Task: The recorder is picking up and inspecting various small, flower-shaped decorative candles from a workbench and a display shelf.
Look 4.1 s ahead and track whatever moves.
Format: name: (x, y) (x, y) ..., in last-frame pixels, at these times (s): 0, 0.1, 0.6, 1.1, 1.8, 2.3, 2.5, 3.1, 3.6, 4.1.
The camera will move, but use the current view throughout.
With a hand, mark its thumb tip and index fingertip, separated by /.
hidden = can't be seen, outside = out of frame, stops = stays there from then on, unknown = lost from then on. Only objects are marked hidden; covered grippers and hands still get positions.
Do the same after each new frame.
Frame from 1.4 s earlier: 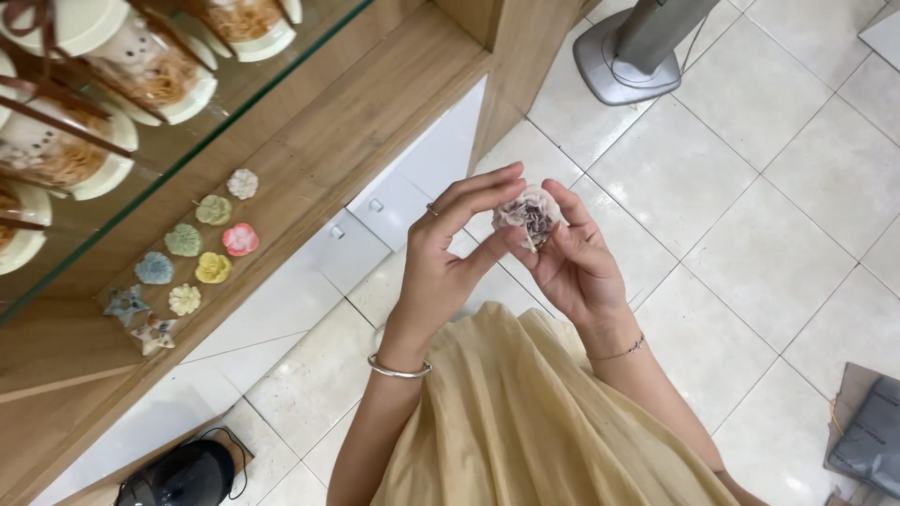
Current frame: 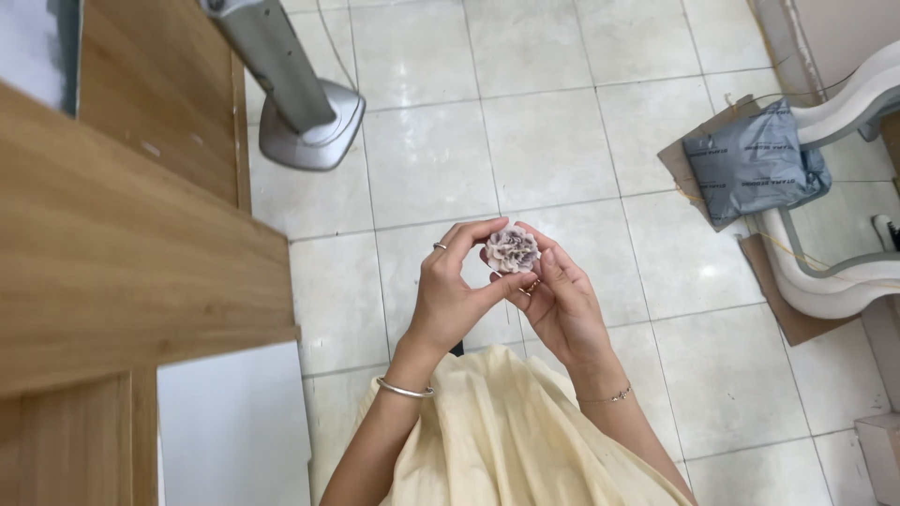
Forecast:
pale pink and purple flower candle: (512, 250) (507, 187) outside outside outside outside outside outside outside outside
left hand: (528, 276)/(502, 222) (523, 211)/(499, 156) outside outside outside outside outside outside outside outside
right hand: (550, 249)/(518, 226) (546, 188)/(517, 166) outside outside outside outside outside outside outside outside

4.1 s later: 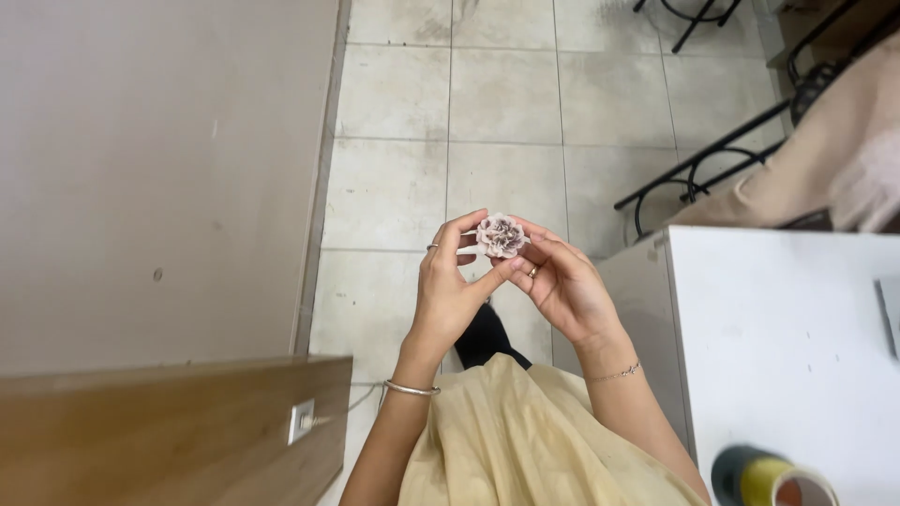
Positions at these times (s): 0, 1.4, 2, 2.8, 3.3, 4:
pale pink and purple flower candle: (501, 236) outside outside outside outside outside
left hand: (518, 262)/(484, 213) outside outside outside outside outside
right hand: (538, 234)/(508, 221) outside outside outside outside outside

